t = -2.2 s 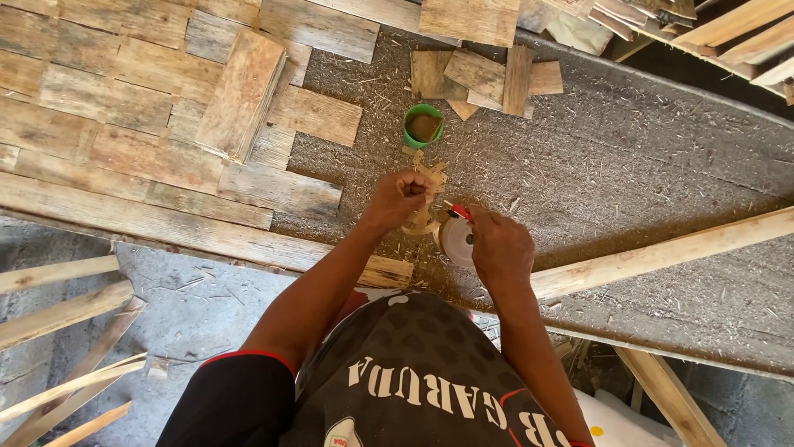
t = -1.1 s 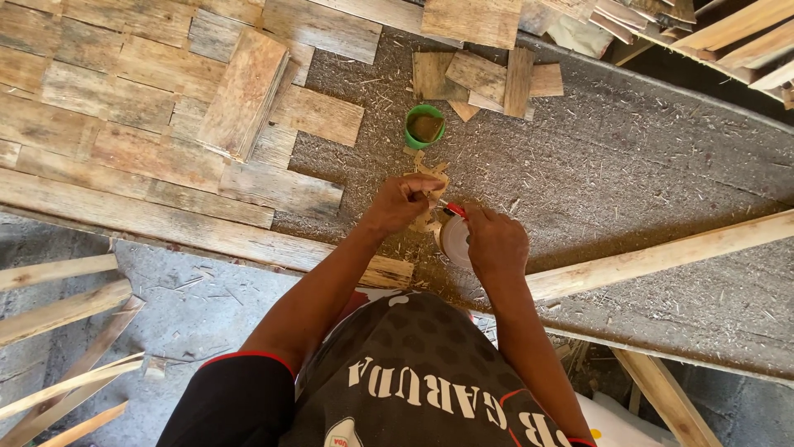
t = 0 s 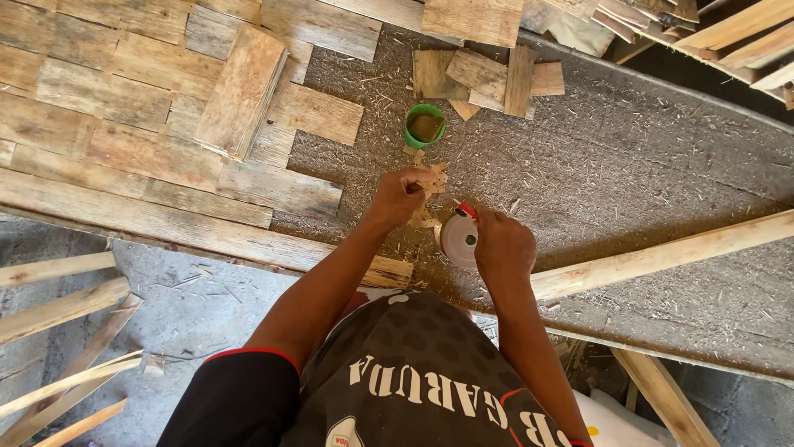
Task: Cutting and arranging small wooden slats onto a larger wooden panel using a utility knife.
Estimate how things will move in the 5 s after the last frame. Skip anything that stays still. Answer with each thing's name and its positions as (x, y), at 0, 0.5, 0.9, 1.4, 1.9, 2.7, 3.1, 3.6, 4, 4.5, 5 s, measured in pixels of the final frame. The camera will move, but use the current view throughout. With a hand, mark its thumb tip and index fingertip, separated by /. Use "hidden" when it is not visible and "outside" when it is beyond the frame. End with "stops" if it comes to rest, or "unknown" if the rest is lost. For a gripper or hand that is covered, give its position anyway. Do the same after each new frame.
left hand: (423, 195)/(431, 177) (429, 197)/(428, 178) (427, 196)/(432, 181) (430, 196)/(432, 187) (431, 201)/(444, 185) (429, 205)/(443, 184) (432, 204)/(443, 183) (436, 202)/(428, 185) (427, 194)/(431, 181) (432, 194)/(436, 185) (433, 203)/(445, 185)

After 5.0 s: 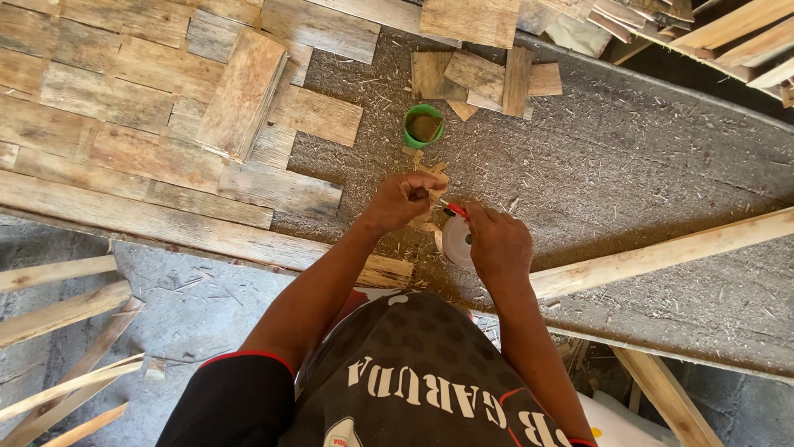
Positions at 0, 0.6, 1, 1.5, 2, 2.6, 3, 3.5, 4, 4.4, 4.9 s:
red utility knife: (458, 210) (454, 209) (447, 206) (464, 211) (463, 212) (460, 212) (456, 212) (455, 212) (442, 206) (455, 215) (467, 214)
left hand: (432, 203)/(443, 186) (432, 203)/(443, 180) (423, 204)/(439, 184) (426, 194)/(426, 190) (427, 193)/(430, 174) (431, 196)/(440, 185) (432, 207)/(449, 185) (434, 204)/(448, 185) (424, 206)/(445, 189) (425, 198)/(427, 170) (420, 184)/(415, 171)
right hand: (470, 223)/(469, 204) (467, 221)/(467, 209) (466, 224)/(457, 205) (476, 226)/(476, 220) (472, 224)/(473, 207) (469, 224)/(469, 205) (466, 225)/(466, 207) (468, 227)/(466, 209) (459, 220)/(455, 206) (470, 228)/(466, 220) (473, 226)/(475, 216)

